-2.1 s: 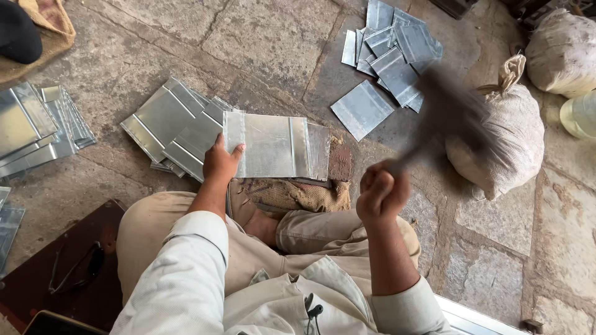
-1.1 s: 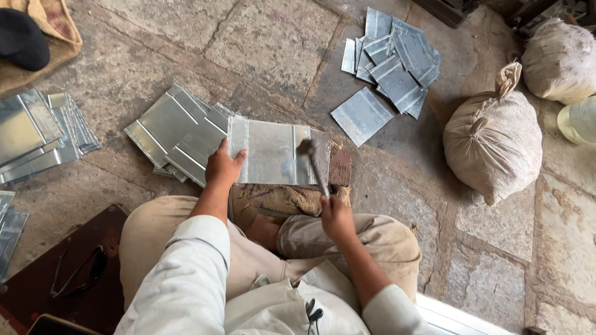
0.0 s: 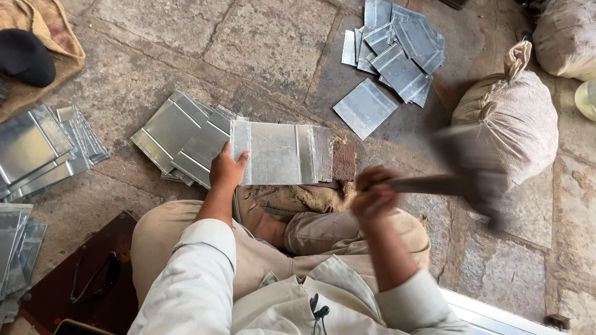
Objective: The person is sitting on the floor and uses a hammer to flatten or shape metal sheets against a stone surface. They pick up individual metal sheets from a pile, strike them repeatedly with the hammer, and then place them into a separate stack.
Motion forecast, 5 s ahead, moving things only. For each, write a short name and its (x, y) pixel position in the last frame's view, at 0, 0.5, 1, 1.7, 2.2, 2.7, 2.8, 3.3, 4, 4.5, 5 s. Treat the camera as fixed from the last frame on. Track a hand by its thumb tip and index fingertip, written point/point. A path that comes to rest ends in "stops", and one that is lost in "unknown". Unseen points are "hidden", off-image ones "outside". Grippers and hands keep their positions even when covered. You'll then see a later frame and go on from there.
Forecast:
dark metal hammer: (449, 184) (413, 116) (335, 140) (334, 133) (311, 159) (459, 172) (351, 161) (478, 126) (458, 134) (391, 90) (318, 149)
right hand: (372, 186)/(368, 175) (378, 167)/(370, 169) (342, 171)/(343, 180) (340, 168)/(339, 178) (326, 179)/(329, 190) (380, 172)/(375, 163) (340, 176)/(343, 174) (399, 157)/(387, 154) (393, 157)/(384, 158) (377, 146)/(371, 154) (330, 173)/(334, 181)

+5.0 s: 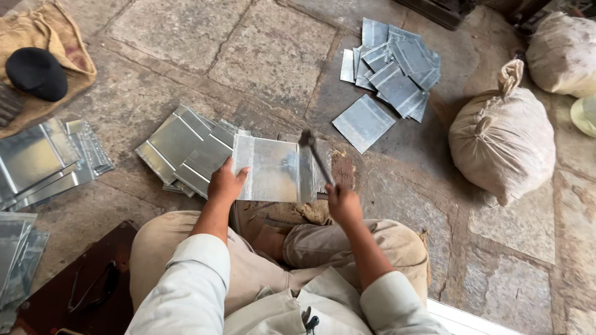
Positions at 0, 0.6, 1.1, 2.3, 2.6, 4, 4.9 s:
dark metal hammer: (318, 158) (315, 165) (431, 154) (336, 138) (328, 158) (338, 130) (324, 151)
left hand: (250, 168)/(232, 157) (251, 170)/(235, 158) (253, 171)/(236, 159) (253, 172)/(236, 161) (249, 171)/(237, 163) (237, 162)/(228, 152) (235, 160)/(228, 151)
right hand: (330, 182)/(334, 190) (329, 182)/(335, 183) (371, 167)/(367, 169) (336, 175)/(336, 180) (334, 183)/(334, 190) (337, 157)/(342, 151) (330, 170)/(337, 161)

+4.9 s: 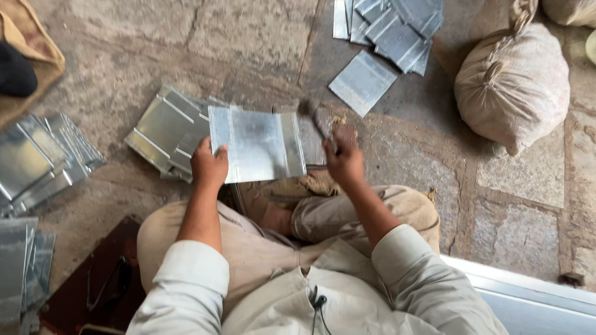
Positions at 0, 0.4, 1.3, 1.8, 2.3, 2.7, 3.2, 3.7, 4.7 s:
dark metal hammer: (319, 126) (311, 142) (315, 144) (312, 146) (311, 153) (328, 147) (314, 155) (328, 156) (322, 136)
right hand: (327, 146)/(333, 135) (321, 153)/(324, 146) (324, 156)/(325, 153) (323, 157)/(325, 152) (324, 159)/(325, 156) (329, 162)/(329, 158) (328, 166)/(330, 163) (331, 177)/(335, 174) (326, 153)/(327, 154)

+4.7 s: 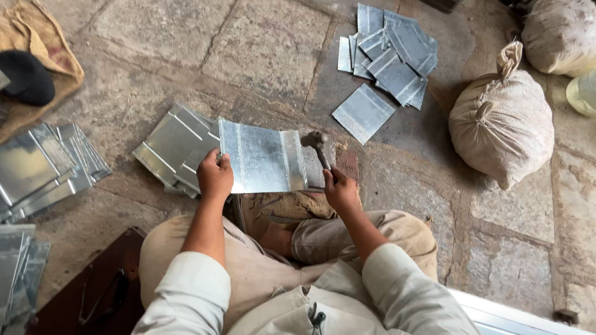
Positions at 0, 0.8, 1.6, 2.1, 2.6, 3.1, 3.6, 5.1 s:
dark metal hammer: (321, 154) (331, 152) (354, 191) (351, 193) (362, 139) (320, 174) (392, 169) (329, 153)
rectangular metal sheet with creased ends: (264, 158) (265, 162) (284, 163) (282, 156) (259, 153) (263, 156) (265, 157) (266, 162)
left hand: (227, 156)/(223, 150) (232, 160)/(225, 156) (248, 172)/(254, 154) (257, 168)/(243, 166) (248, 159)/(218, 169) (253, 161)/(223, 169) (254, 163)/(219, 164) (253, 166)/(220, 165)
right hand: (325, 170)/(326, 171) (334, 165)/(336, 170) (354, 186)/(348, 194) (350, 190)/(348, 196) (364, 164)/(363, 161) (335, 193)/(332, 191) (359, 184)/(356, 184) (338, 177)/(340, 184)

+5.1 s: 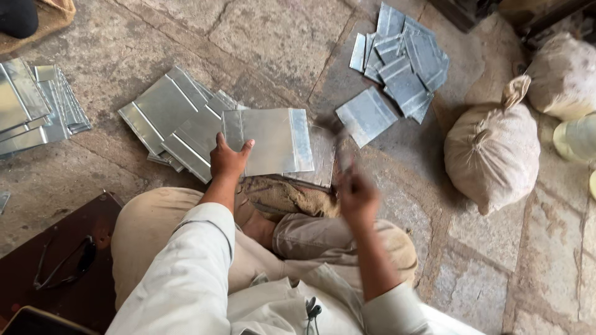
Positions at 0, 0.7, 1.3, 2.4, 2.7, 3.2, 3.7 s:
dark metal hammer: (340, 147) (381, 130) (340, 142) (318, 168) (455, 112) (355, 135) (314, 158)
right hand: (344, 174)/(344, 180) (377, 167)/(375, 162) (346, 175)/(343, 180) (339, 187)/(333, 190) (424, 163)/(410, 160) (354, 166)/(352, 164) (327, 177)/(326, 182)

